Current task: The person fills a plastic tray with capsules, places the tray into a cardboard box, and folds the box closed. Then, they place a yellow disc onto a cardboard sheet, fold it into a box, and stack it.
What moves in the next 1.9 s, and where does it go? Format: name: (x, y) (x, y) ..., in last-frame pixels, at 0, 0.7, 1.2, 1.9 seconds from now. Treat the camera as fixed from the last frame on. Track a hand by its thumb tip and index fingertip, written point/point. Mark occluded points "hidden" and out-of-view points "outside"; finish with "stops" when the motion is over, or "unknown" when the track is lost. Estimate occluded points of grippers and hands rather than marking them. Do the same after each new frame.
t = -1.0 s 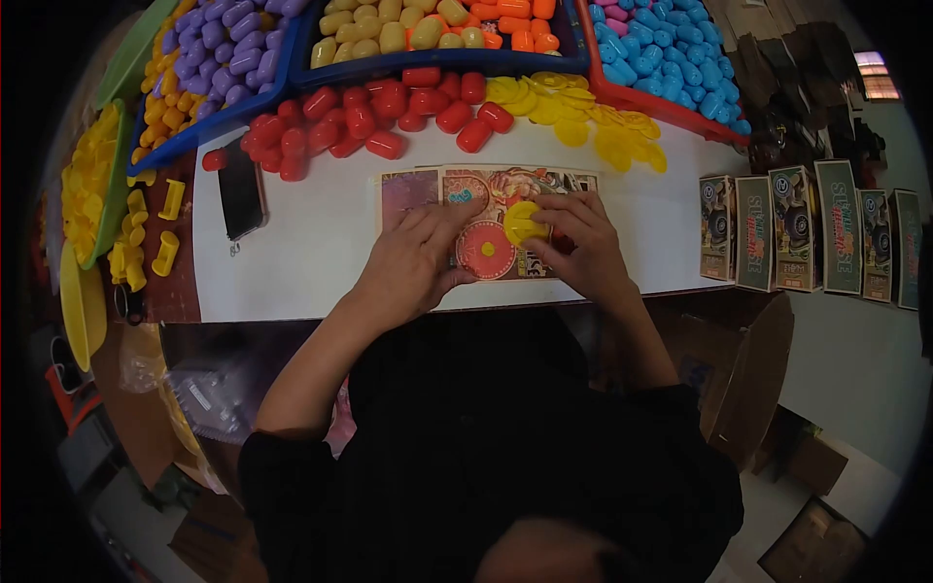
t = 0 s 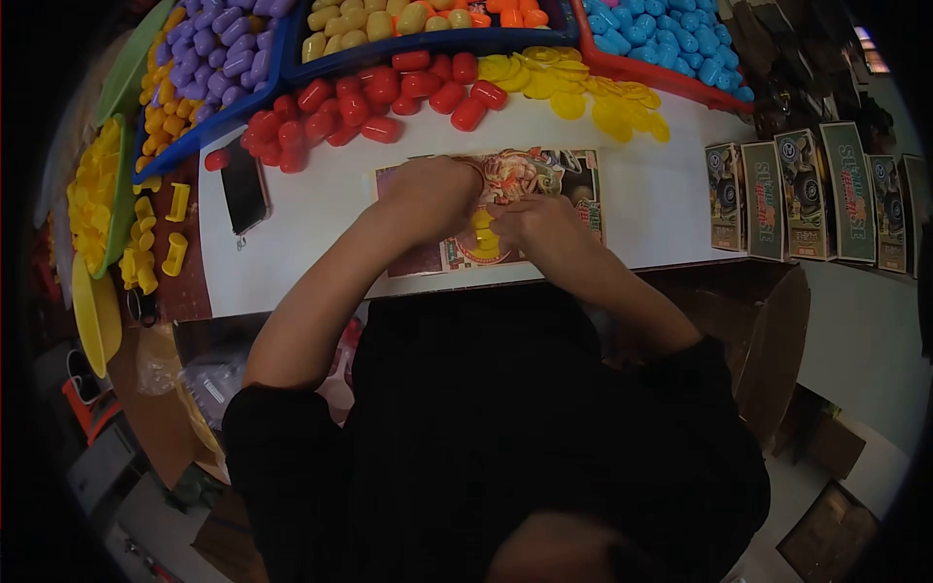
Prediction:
printed cardboard box: (488, 213) (554, 195) (626, 184) (604, 175)
left hand: (457, 241)/(456, 211) (445, 104)/(424, 49) (565, 197)/(610, 148) (597, 250)/(645, 146)
right hand: (511, 244)/(508, 233) (587, 250)/(607, 225) (655, 231)/(682, 181) (588, 226)/(619, 145)

